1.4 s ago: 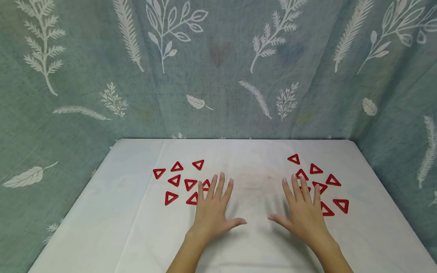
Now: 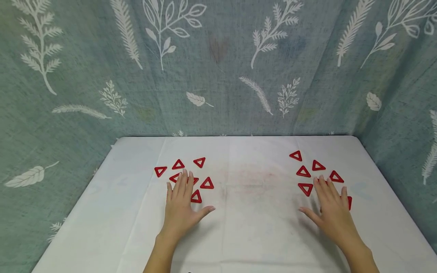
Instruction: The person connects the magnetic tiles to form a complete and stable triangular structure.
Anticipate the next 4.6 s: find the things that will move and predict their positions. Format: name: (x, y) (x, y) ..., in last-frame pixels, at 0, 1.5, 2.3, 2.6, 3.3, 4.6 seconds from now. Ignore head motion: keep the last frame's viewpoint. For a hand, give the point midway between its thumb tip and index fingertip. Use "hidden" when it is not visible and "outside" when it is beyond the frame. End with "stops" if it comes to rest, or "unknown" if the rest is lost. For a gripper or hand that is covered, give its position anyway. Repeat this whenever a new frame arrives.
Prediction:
red triangular magnetic tile with yellow back: (196, 197) (196, 197) (197, 199) (198, 201) (201, 202) (218, 204)
red triangular magnetic tile with yellow back: (328, 208) (328, 208) (325, 208) (323, 209) (313, 209) (291, 207)
left hand: (195, 189) (189, 194) (193, 198) (195, 200) (198, 202) (215, 203)
right hand: (298, 194) (314, 202) (312, 206) (307, 207) (299, 206) (277, 207)

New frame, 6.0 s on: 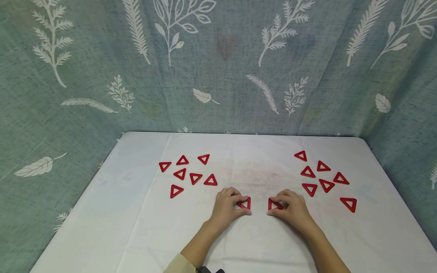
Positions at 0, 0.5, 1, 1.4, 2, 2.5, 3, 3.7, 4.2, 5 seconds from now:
red triangular magnetic tile with yellow back: (245, 204) (250, 205) (254, 205) (254, 206) (251, 205) (252, 204) stops
red triangular magnetic tile with yellow back: (274, 205) (270, 206) (265, 206) (265, 207) (263, 205) stops
red triangular magnetic tile with yellow back: (310, 189) (310, 189) (310, 189) (310, 189) (310, 189) (310, 189) (310, 189) (310, 189) (304, 191) (290, 195)
right hand: (260, 205) (256, 205) (254, 207) (253, 207) (261, 203) (277, 196) (299, 190) (304, 189) (298, 192) (284, 196)

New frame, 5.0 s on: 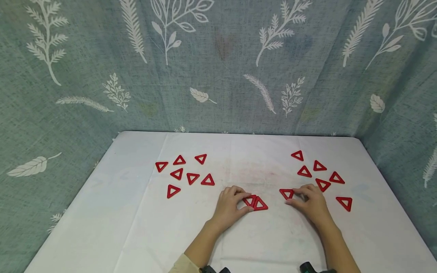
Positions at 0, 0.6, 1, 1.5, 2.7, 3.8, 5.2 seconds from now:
red triangular magnetic tile with yellow back: (287, 194) (276, 198) (270, 200) (267, 200) (264, 196) stops
red triangular magnetic tile with yellow back: (345, 202) (345, 202) (345, 202) (345, 202) (345, 202) (345, 203) (336, 204)
right hand: (281, 196) (270, 200) (264, 201) (261, 201) (276, 198) (327, 196) (328, 200)

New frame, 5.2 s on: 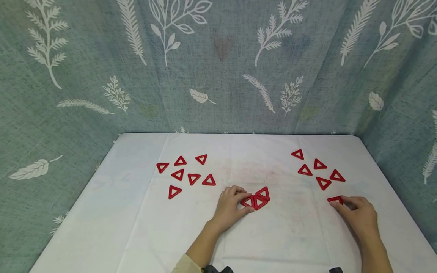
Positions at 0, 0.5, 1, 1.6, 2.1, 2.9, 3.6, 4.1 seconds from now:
red triangular magnetic tile with yellow back: (337, 202) (329, 203) (320, 204) (311, 206) (303, 207) (286, 208) (273, 207) (267, 204)
right hand: (329, 199) (319, 200) (310, 201) (301, 203) (292, 205) (275, 205) (262, 205) (256, 203)

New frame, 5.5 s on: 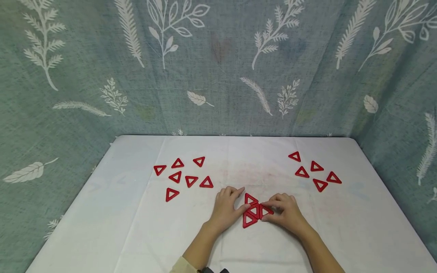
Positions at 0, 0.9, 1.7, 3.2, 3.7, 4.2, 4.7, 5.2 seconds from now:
red triangular magnetic tile with yellow back: (249, 220) (249, 220) (248, 219) (253, 220) (256, 223) (260, 220) (262, 217) (263, 211)
red triangular magnetic tile with yellow back: (250, 200) (248, 201) (249, 200) (252, 204) (250, 209) stops
red triangular magnetic tile with yellow back: (265, 212) (264, 209) (262, 207) (257, 205) (257, 209) (257, 208) (254, 206) (253, 204)
left hand: (239, 196) (238, 200) (239, 202) (243, 206) (242, 204) (241, 205) stops
right hand: (253, 211) (256, 211) (257, 209) (250, 207) (246, 218) (247, 217) (251, 214) (256, 211)

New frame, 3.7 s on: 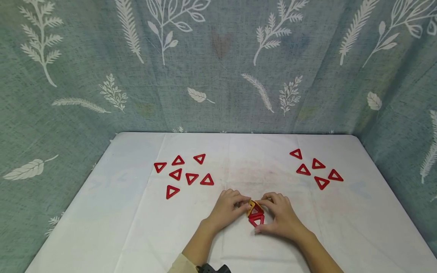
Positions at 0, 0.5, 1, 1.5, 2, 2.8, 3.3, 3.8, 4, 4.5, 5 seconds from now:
red triangular magnetic tile with yellow back: (257, 221) (260, 218) (263, 215) (264, 209) (262, 206) (258, 206) (257, 202) (257, 196) (257, 192) (256, 181) (255, 170)
red triangular magnetic tile with yellow back: (251, 207) (251, 209) (250, 210) (251, 207) (250, 206) (252, 206) (252, 203) (251, 198) (252, 193) (251, 182) (251, 171)
red triangular magnetic tile with yellow back: (257, 207) (258, 206) (255, 204) (254, 202) (252, 200) (253, 200) (249, 199) (249, 193) hidden hidden hidden
left hand: (243, 202) (242, 203) (239, 205) (240, 206) (240, 205) (244, 204) (241, 204) (240, 199) (241, 195) (240, 183) (239, 173)
right hand: (246, 216) (248, 215) (252, 212) (256, 209) (255, 207) (250, 206) (249, 205) (249, 201) (249, 197) (248, 185) (247, 173)

